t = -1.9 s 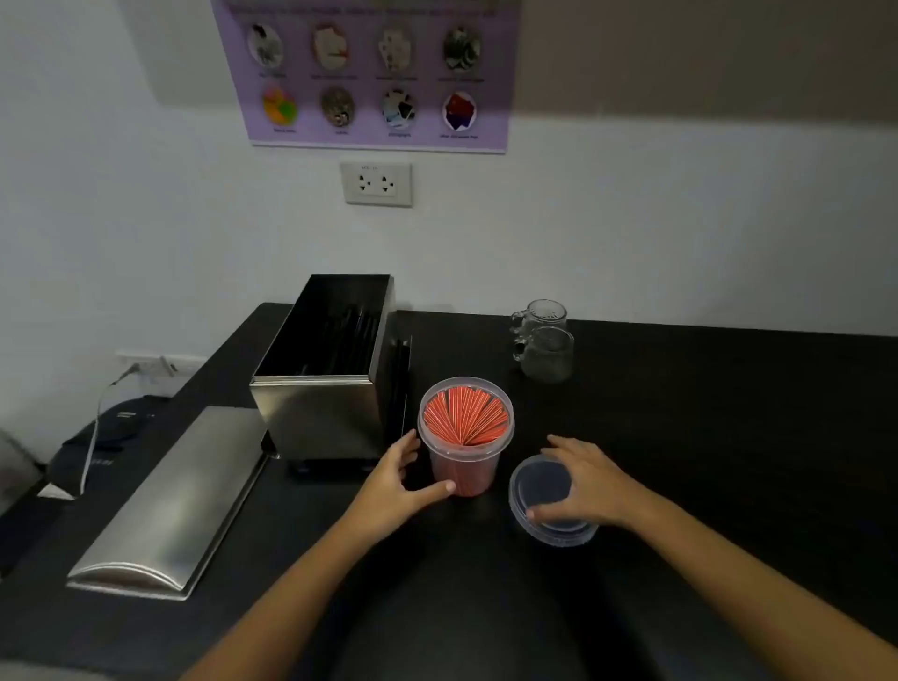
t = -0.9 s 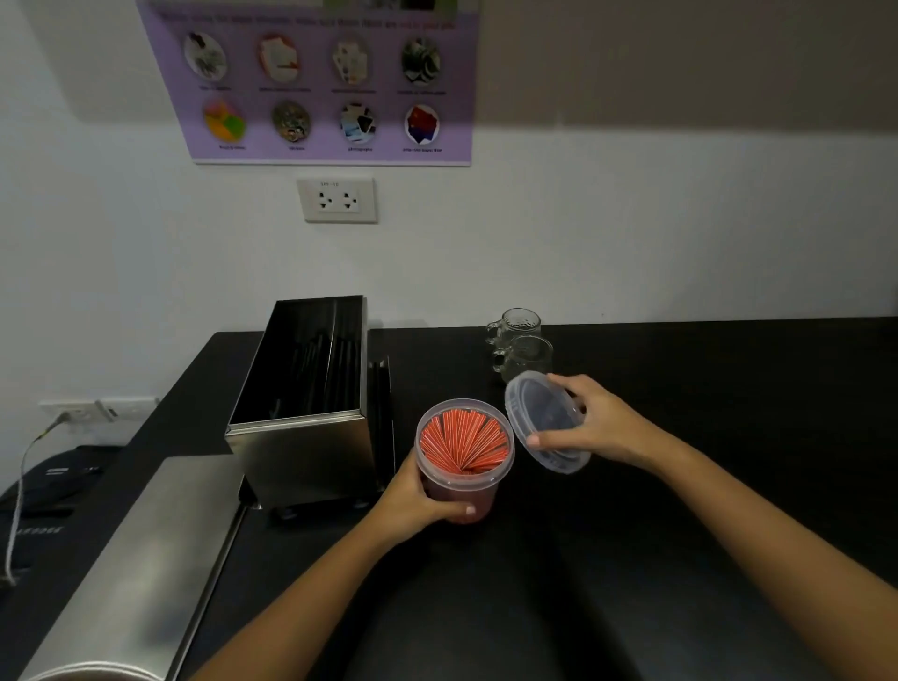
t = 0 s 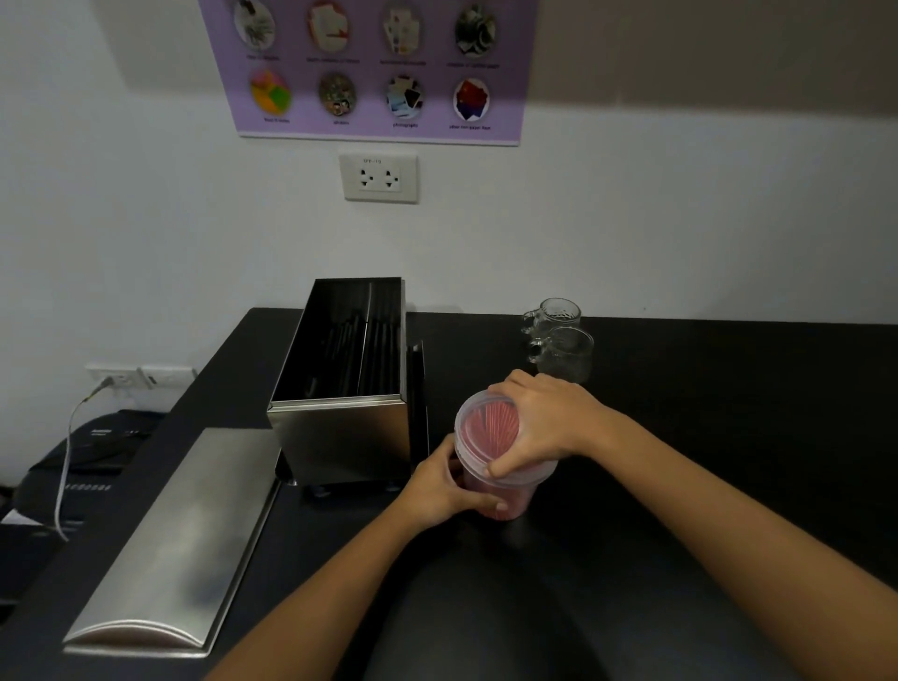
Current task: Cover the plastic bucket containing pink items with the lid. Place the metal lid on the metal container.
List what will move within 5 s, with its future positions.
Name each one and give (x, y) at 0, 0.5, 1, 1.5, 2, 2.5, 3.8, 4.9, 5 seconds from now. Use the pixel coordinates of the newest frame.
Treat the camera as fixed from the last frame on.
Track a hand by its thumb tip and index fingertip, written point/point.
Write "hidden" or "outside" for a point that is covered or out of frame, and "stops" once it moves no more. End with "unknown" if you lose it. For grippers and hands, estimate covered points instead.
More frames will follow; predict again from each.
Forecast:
clear plastic bucket of pink sticks: (502, 473) (506, 477) (506, 474) (507, 472) (504, 470) (504, 472) (482, 469) stops
curved stainless steel lid: (182, 536) (182, 536) (182, 536) (182, 536) (182, 536) (182, 536) (182, 536) (197, 528) (198, 525)
left hand: (505, 510)/(485, 436) (506, 506)/(483, 432) (508, 508)/(483, 434) (507, 509)/(484, 438) (508, 511)/(484, 439) (513, 512)/(490, 441) (142, 535)/(130, 504) (181, 502)/(153, 487) (180, 502)/(156, 485)
right hand: (482, 475)/(484, 387) (471, 466)/(478, 385) (504, 486)/(465, 388) (481, 481)/(475, 391) (496, 488)/(493, 385) (494, 493)/(499, 388) (226, 540)/(249, 495) (218, 506)/(260, 488) (217, 506)/(263, 482)

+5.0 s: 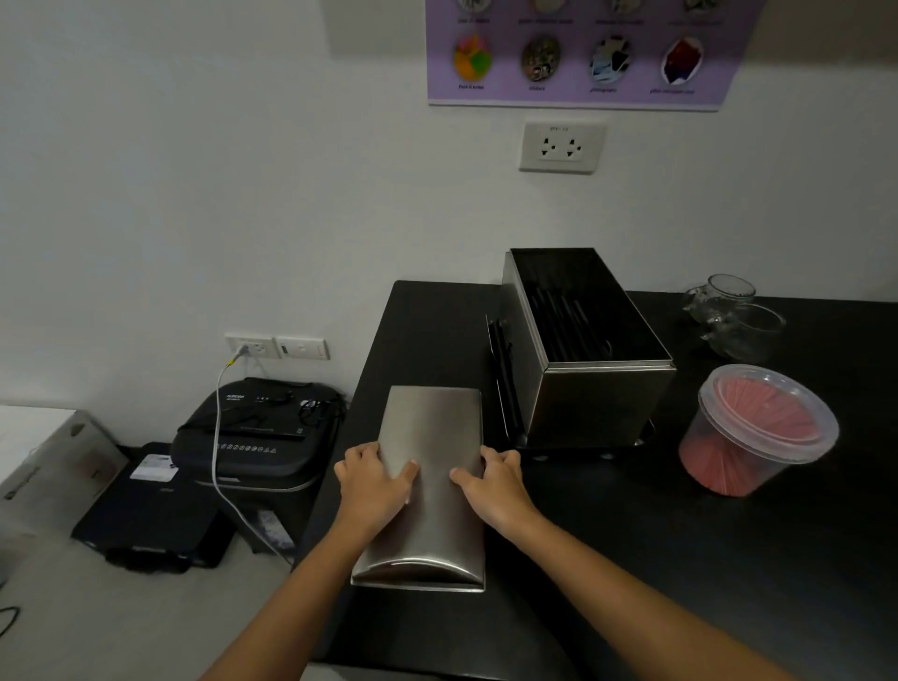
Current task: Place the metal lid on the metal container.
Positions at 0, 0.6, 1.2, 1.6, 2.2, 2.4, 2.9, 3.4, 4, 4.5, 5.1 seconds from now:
curved stainless steel lid: (428, 482) (391, 428) (506, 300) (580, 264) (576, 293) (573, 297) (580, 309) (581, 309) (581, 306) (585, 302) (579, 312)
left hand: (412, 459)/(375, 443) (371, 389)/(328, 378) (465, 255)/(468, 248) (534, 226)/(533, 233) (537, 260)/(536, 265) (537, 263)/(536, 267) (545, 275)/(540, 276) (546, 274)/(540, 281) (551, 298)/(544, 295) (571, 331)/(534, 307) (524, 278)/(501, 283)
right hand: (449, 464)/(473, 445) (414, 414)/(440, 378) (544, 273)/(544, 257) (614, 221)/(605, 220) (598, 256)/(594, 259) (595, 263)/(596, 264) (602, 275)/(601, 276) (602, 273)/(607, 273) (616, 291)/(611, 292) (642, 332)/(629, 314) (617, 271)/(604, 279)

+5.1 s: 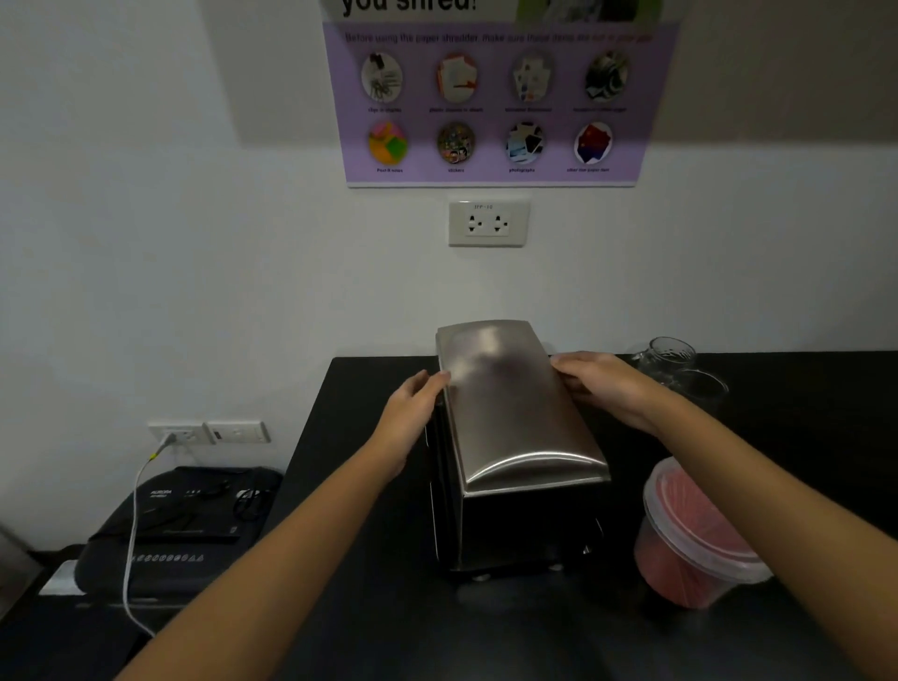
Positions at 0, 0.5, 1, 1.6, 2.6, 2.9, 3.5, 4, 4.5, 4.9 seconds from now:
curved stainless steel lid: (511, 403) (511, 413) (513, 417) (513, 420) (495, 404) (467, 398) (438, 402) (447, 389) (456, 384) (453, 377)
stainless steel straw dispenser box: (516, 511) (516, 511) (516, 511) (516, 511) (481, 475) (447, 470) (412, 471) (434, 454) (451, 447) (451, 438)
left hand: (448, 370)/(430, 370) (441, 328)/(435, 331) (450, 329)/(454, 332) (450, 328)/(456, 332) (422, 337)/(424, 341) (387, 346)/(387, 352) (348, 369)/(340, 372) (353, 386)/(346, 393) (375, 419)/(352, 393) (388, 446)/(354, 353)
right hand: (545, 358)/(536, 362) (528, 327)/(519, 337) (526, 328)/(519, 335) (548, 316)/(536, 320) (557, 376)/(564, 370) (549, 418)/(585, 403) (477, 463)/(531, 427) (532, 410)/(553, 389) (519, 410)/(554, 371) (514, 447)/(540, 358)

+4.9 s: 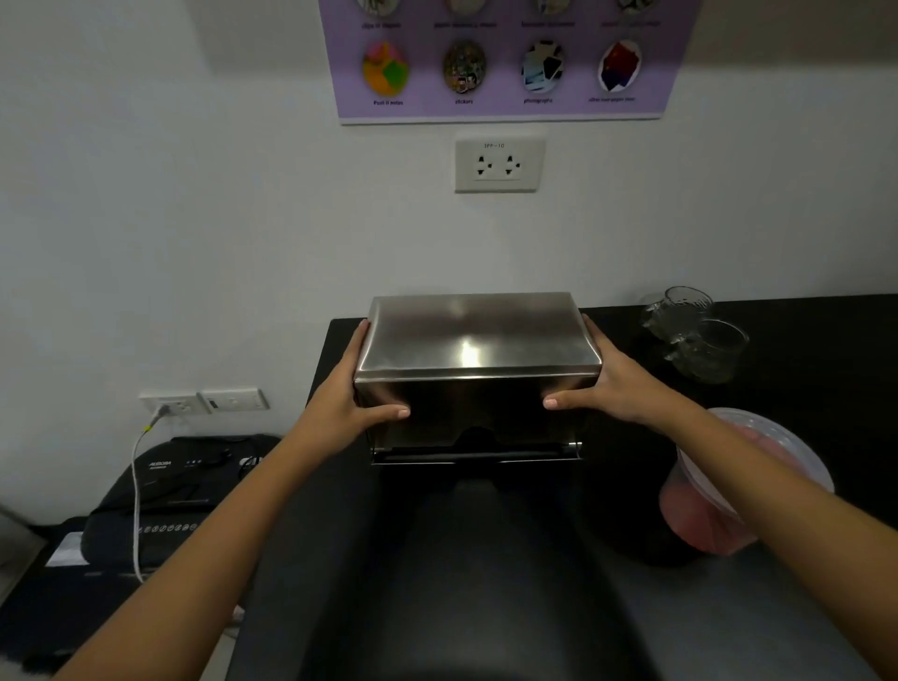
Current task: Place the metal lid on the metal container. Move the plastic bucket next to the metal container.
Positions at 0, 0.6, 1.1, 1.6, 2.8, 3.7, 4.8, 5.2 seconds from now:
clear plastic bucket of pink sticks: (730, 491) (730, 491) (730, 491) (730, 491) (730, 491) (712, 469) (622, 350) (606, 326)
round clear plastic lid: (755, 459) (755, 459) (755, 459) (755, 459) (755, 459) (734, 437) (632, 321) (616, 297)
curved stainless steel lid: (477, 334) (470, 292) (464, 271) (461, 261) stops
stainless steel straw dispenser box: (477, 399) (472, 350) (465, 326) (462, 314) stops
left hand: (409, 410)/(365, 312) (409, 364)/(372, 285) (406, 335)/(374, 266) (406, 323)/(374, 257) (544, 361)/(539, 345) (673, 427)/(662, 427) (537, 428)/(517, 401) (531, 435)/(500, 396)
right hand: (544, 405)/(565, 311) (528, 349)/(546, 272) (518, 328)/(534, 256) (514, 316)/(530, 246) (633, 323)/(629, 318) (762, 457)/(731, 434) (622, 368)/(636, 314) (603, 340)/(621, 295)

